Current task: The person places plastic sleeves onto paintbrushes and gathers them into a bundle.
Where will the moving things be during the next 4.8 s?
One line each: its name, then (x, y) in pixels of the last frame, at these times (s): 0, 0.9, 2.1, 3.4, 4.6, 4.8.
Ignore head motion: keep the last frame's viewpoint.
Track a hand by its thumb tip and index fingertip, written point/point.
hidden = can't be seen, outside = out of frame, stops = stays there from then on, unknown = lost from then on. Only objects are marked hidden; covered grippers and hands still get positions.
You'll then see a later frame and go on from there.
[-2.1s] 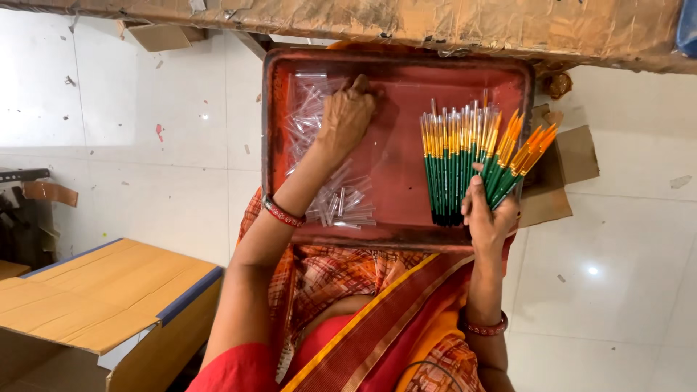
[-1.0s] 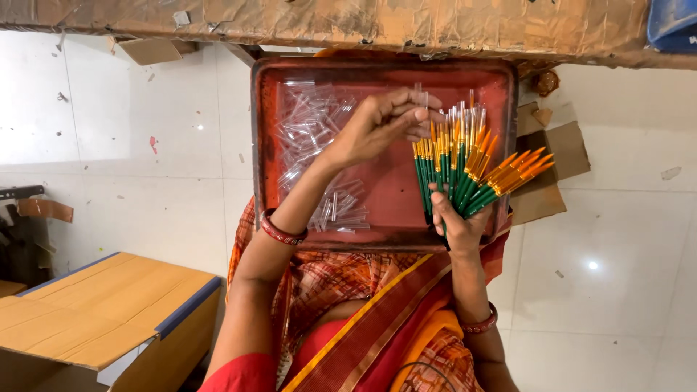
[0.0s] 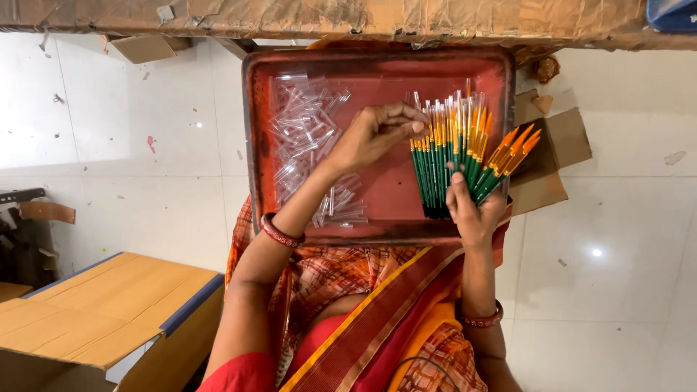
bunch of green paintbrushes: (486, 174) (474, 164) (469, 186) (470, 167) (464, 181) (457, 170)
left hand: (414, 128)/(425, 125) (393, 89)/(394, 85) (409, 120)/(421, 125) (378, 122)/(380, 117) (420, 128)/(420, 126) (404, 131)/(400, 116)
right hand: (457, 173)/(458, 166) (458, 166)/(469, 169) (430, 192)/(431, 183) (448, 174)/(434, 171) (433, 182)/(433, 178) (436, 170)/(438, 165)

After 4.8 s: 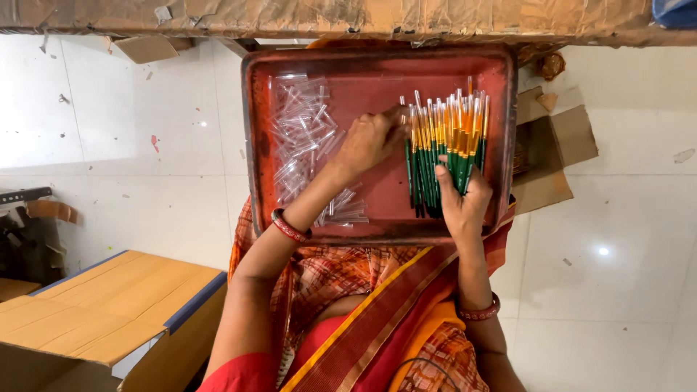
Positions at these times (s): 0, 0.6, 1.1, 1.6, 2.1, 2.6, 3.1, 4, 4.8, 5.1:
bunch of green paintbrushes: (462, 166) (468, 179) (452, 163) (465, 170) (468, 175) (481, 159) (472, 162) (456, 176) (484, 153) (432, 163)
left hand: (408, 126)/(404, 111) (403, 99)/(425, 88) (425, 130)/(423, 125) (419, 115)/(432, 113) (430, 136)/(436, 139) (355, 106)/(349, 111) (395, 127)/(399, 123) (427, 140)/(425, 143) (341, 141)/(331, 136) (341, 130)/(342, 132)
right hand: (440, 166)/(442, 161) (439, 187)/(432, 183) (438, 167)/(445, 167) (444, 178)/(438, 173) (439, 183)/(438, 175) (464, 164)/(479, 161) (456, 169)/(447, 158) (433, 185)/(420, 182) (473, 162)/(467, 152) (422, 174)/(414, 174)

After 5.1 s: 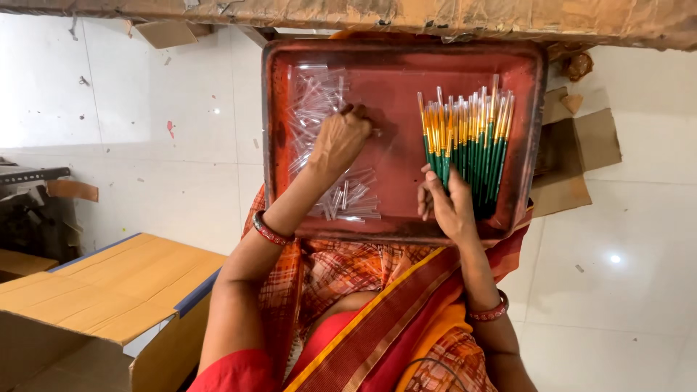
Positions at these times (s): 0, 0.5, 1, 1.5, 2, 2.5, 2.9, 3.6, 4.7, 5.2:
bunch of green paintbrushes: (444, 161) (476, 159) (466, 166) (464, 174) (498, 158) (478, 177) (475, 178) (475, 166) (487, 154) (465, 178)
left hand: (353, 124)/(354, 126) (354, 116)/(355, 122) (405, 105)/(412, 102) (406, 89)/(423, 82) (420, 125)/(422, 111) (421, 94)/(439, 84) (435, 113)/(448, 103) (431, 123)/(442, 115) (434, 133)/(441, 121) (423, 105)/(442, 103)
right hand: (433, 172)/(425, 171) (459, 166)/(447, 156) (445, 175)/(438, 172) (447, 184)/(433, 182) (483, 158)/(490, 152) (449, 185)/(443, 177) (447, 183)/(441, 173) (462, 175)/(452, 168) (475, 165)/(471, 153) (449, 185)/(438, 179)

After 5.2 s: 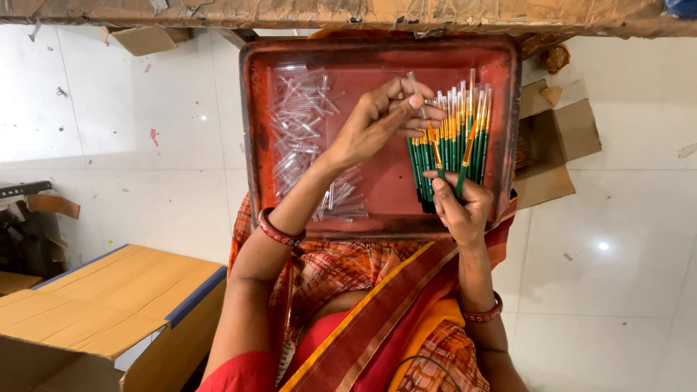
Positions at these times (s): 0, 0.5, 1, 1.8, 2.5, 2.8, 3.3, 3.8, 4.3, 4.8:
bunch of green paintbrushes: (455, 172) (481, 150) (477, 149) (432, 155) (448, 151) hidden hidden hidden hidden hidden
bundle of sleeved green paintbrushes: (445, 148) (445, 148) (445, 148) (445, 148) (445, 148) (445, 148) (457, 140) (454, 139) (458, 144) (413, 132)
left hand: (409, 101)/(428, 98) (409, 146)/(397, 140) (345, 147)/(341, 150) (407, 94)/(423, 89) (403, 156)/(385, 149) (365, 165)/(351, 148) (421, 163)/(403, 145) (421, 168)/(404, 153) (420, 149)/(414, 129) (471, 157)/(438, 79)
right hand: (439, 179)/(428, 174) (467, 154)/(473, 149) (452, 157)/(465, 140) (434, 180)/(423, 174) (443, 160)/(440, 154) (461, 162)/(496, 139) (418, 178)/(483, 137) (449, 176)/(473, 138) (457, 165)/(482, 140) (413, 150)/(434, 115)

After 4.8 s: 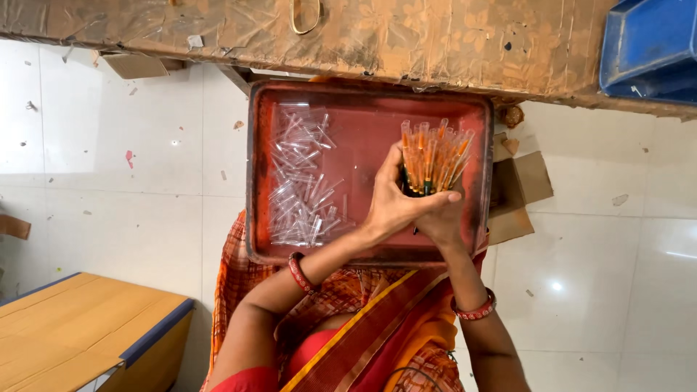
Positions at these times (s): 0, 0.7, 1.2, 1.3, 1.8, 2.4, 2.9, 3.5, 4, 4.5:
bundle of sleeved green paintbrushes: (429, 174) (415, 179) (385, 136) (382, 147) (492, 191) outside outside outside outside outside
left hand: (454, 200)/(425, 138) (431, 189)/(412, 143) (411, 143)/(406, 114) (411, 147)/(410, 109) (463, 177)/(497, 172) (420, 298)/(412, 269) (435, 270)/(415, 257) (434, 266)/(424, 254) (437, 265)/(423, 254) (486, 224)/(482, 214)
right hand: (402, 194)/(420, 166) (380, 186)/(394, 165) (379, 181)/(401, 151) (396, 187)/(432, 157) (400, 255)/(380, 251) outside outside outside outside outside

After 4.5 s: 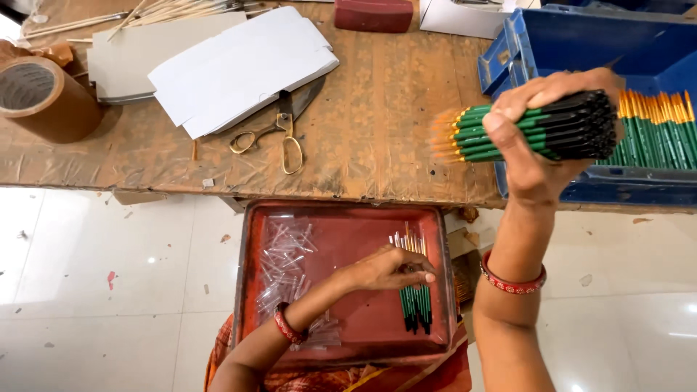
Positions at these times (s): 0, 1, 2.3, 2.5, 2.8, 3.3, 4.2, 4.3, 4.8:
bundle of sleeved green paintbrushes: (517, 131) (396, 153) (428, 116) (429, 114) (427, 115) (422, 115) stops
left hand: (431, 280)/(431, 276) (415, 155)/(418, 134) (405, 110)/(408, 111) (405, 111)/(408, 113) (404, 119)/(407, 111) (408, 128)/(408, 113) (404, 111)/(386, 132) (403, 110)/(386, 131) (408, 115)/(403, 102)
right hand: (486, 109)/(526, 99) (370, 244)/(404, 221) (397, 144)/(417, 114) (398, 143)/(417, 114) (396, 144)/(413, 116) (391, 150)/(407, 117) (395, 149)/(411, 118) (395, 149)/(411, 117) (399, 142)/(424, 111)

